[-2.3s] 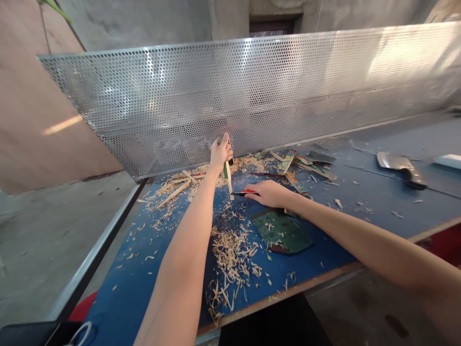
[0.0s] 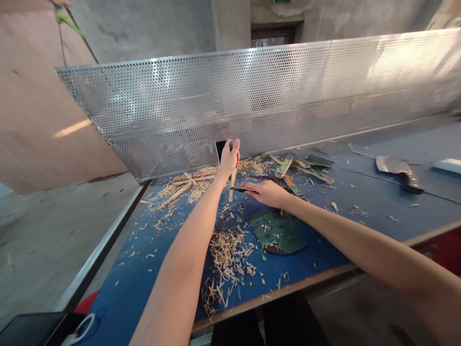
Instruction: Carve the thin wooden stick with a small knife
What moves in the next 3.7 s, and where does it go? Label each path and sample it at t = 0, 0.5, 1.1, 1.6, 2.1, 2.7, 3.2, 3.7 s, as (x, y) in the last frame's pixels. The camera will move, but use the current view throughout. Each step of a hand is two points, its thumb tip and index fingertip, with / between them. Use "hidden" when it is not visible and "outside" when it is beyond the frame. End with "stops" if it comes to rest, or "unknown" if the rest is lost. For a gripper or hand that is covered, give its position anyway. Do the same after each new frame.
small red-handled knife: (245, 190) (244, 190) (244, 191) (244, 190) (244, 200) (244, 195) (245, 202) (247, 194)
left hand: (242, 136)/(238, 147) (240, 136)/(237, 146) (235, 137)/(236, 145) (239, 137)/(237, 147) (234, 137)/(234, 146) (225, 139)/(227, 146) (227, 139)/(226, 146) unknown
right hand: (246, 193)/(240, 189) (245, 192)/(238, 187) (243, 194)/(238, 192) (243, 192)/(239, 187) (243, 201)/(240, 199) (242, 198)/(236, 195) (242, 204)/(239, 203) (245, 198)/(240, 193)

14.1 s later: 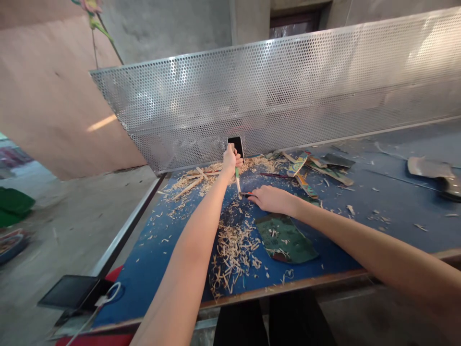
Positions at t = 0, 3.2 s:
left hand: (232, 141)/(236, 150) (228, 150)/(232, 158)

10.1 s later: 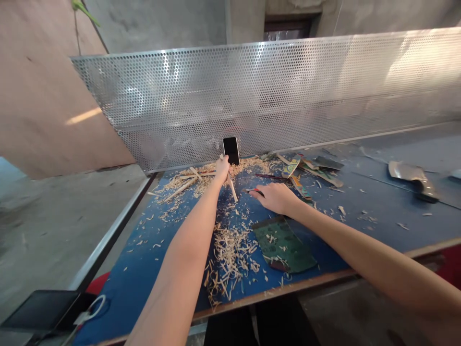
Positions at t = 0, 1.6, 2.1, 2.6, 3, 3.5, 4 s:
small red-handled knife: (256, 192) (248, 196) (250, 200) (258, 185) (248, 197) (248, 201) (253, 200)
left hand: (230, 150)/(227, 158) (232, 150)/(234, 159) (231, 151)/(232, 161) (232, 151)/(232, 159) (233, 150)/(232, 159) (232, 150)/(233, 159) (238, 147)/(237, 157)
right hand: (251, 193)/(259, 195) (244, 195)/(252, 199) (249, 200)/(257, 203) (255, 186)/(263, 192) (244, 195)/(252, 199) (243, 201)/(252, 202) (251, 201)/(259, 204)

